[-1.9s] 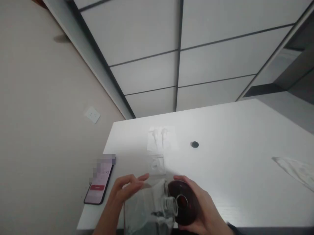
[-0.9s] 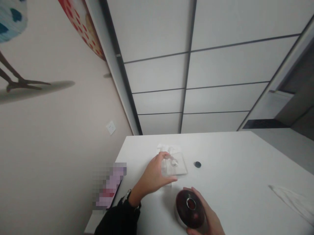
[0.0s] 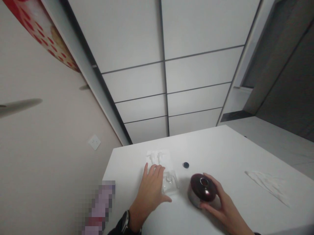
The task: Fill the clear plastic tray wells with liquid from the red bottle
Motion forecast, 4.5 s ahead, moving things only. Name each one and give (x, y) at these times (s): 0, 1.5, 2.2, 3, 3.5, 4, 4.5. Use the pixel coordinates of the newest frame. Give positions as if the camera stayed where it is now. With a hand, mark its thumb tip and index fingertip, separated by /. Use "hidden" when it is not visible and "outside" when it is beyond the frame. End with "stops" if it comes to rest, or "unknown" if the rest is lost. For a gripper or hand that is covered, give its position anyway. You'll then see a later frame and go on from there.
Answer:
red bottle: (202, 190) (193, 173) (208, 174) (220, 175) (219, 188) (204, 214) (199, 216)
clear square container: hidden (155, 184) (156, 186) (164, 214) (173, 219) (177, 221) (178, 223)
left hand: (170, 203)/(167, 171) (157, 198)/(150, 165) (150, 200)/(150, 170) (160, 229)/(155, 200) outside/(164, 204) outside/(169, 205) outside/(170, 206)
right hand: (200, 200)/(201, 176) (189, 185)/(190, 162) (202, 183)/(203, 162) (233, 185)/(205, 153) (223, 205)/(204, 165) (201, 233)/(195, 192) outside/(187, 196)

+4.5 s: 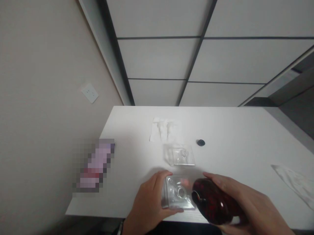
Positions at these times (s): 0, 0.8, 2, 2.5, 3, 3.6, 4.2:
red bottle: (215, 202) (211, 196) stops
right hand: (208, 217)/(205, 180) (214, 217)/(209, 173) (220, 210)/(207, 171) (221, 207)/(210, 175) (221, 205)/(204, 178) (221, 203)/(202, 178) (223, 206)/(201, 176)

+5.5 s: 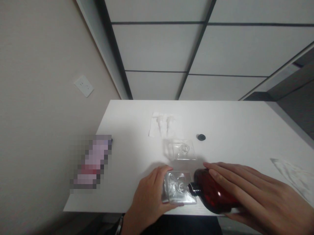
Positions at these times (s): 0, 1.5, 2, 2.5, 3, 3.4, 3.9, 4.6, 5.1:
red bottle: (217, 191) (217, 191) (217, 191) (217, 190) (217, 191) (214, 191) (235, 193) (243, 190) (244, 190)
clear square container: (179, 187) (179, 187) (179, 187) (180, 187) (180, 187) (180, 187) (172, 185) (150, 159) (159, 148)
left hand: (178, 208)/(172, 171) (178, 209)/(170, 167) (179, 207)/(171, 167) (181, 207)/(171, 168) (180, 207)/(171, 167) (180, 209)/(171, 169) (168, 199)/(165, 172) (149, 170)/(148, 146) (158, 158)/(160, 132)
right hand: (229, 198)/(209, 174) (228, 200)/(210, 174) (229, 200)/(209, 174) (231, 200)/(210, 176) (229, 199)/(209, 175) (223, 204)/(207, 171) (224, 204)/(235, 173) (234, 198)/(243, 172) (237, 199)/(243, 174)

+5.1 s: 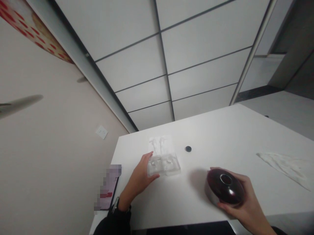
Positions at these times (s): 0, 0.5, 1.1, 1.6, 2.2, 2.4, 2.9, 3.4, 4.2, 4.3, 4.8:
red bottle: (224, 188) (224, 189) (204, 179) (196, 176) (203, 170) (202, 168) (207, 166) (203, 172) (196, 174) (194, 172) (197, 173)
clear square container: (170, 164) (172, 164) (182, 184) (183, 185) (181, 184) (179, 182) (181, 184) (180, 183) (182, 185) stops
clear square container: (155, 166) (158, 165) (166, 186) stops
left hand: (156, 175)/(154, 153) (165, 175)/(161, 148) (175, 205)/(166, 166) (178, 206)/(169, 168) (176, 208)/(172, 172) (179, 217)/(174, 170) (178, 206)/(181, 179) (174, 212)/(169, 167) (176, 205)/(168, 170) stops
right hand: (216, 196)/(223, 174) (215, 199)/(222, 175) (205, 187)/(196, 165) (203, 183)/(189, 164) (198, 181)/(198, 156) (195, 179)/(200, 156) (199, 178)/(207, 153) (200, 180)/(201, 156) (209, 174)/(188, 164) (207, 172)/(185, 162) (210, 175)/(187, 166)

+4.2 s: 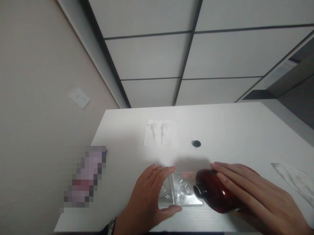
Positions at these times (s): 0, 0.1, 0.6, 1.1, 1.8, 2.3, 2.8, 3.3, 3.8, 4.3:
red bottle: (223, 189) (224, 189) (225, 188) (225, 188) (227, 187) stops
left hand: (173, 207)/(175, 171) (173, 207)/(174, 171) (173, 208)/(174, 170) (173, 210)/(173, 169) (175, 211)/(173, 167) (175, 211)/(173, 167) (175, 212)/(171, 162) (175, 209)/(153, 156) (176, 209)/(155, 157) (175, 208)/(180, 174)
right hand: (236, 189)/(220, 178) (236, 188)/(219, 177) (239, 192)/(217, 179) (238, 193)/(216, 180) (233, 194)/(216, 183) (240, 192)/(214, 182) (240, 192)/(214, 182) (239, 193)/(215, 184) (244, 190)/(216, 182) (244, 193)/(214, 184)

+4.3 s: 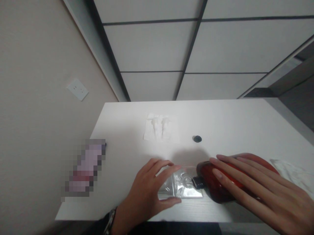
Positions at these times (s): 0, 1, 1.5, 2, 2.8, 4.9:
red bottle: (230, 179) hidden hidden (238, 177) hidden (241, 174)
left hand: (174, 200)/(181, 168) (174, 201)/(173, 161) stops

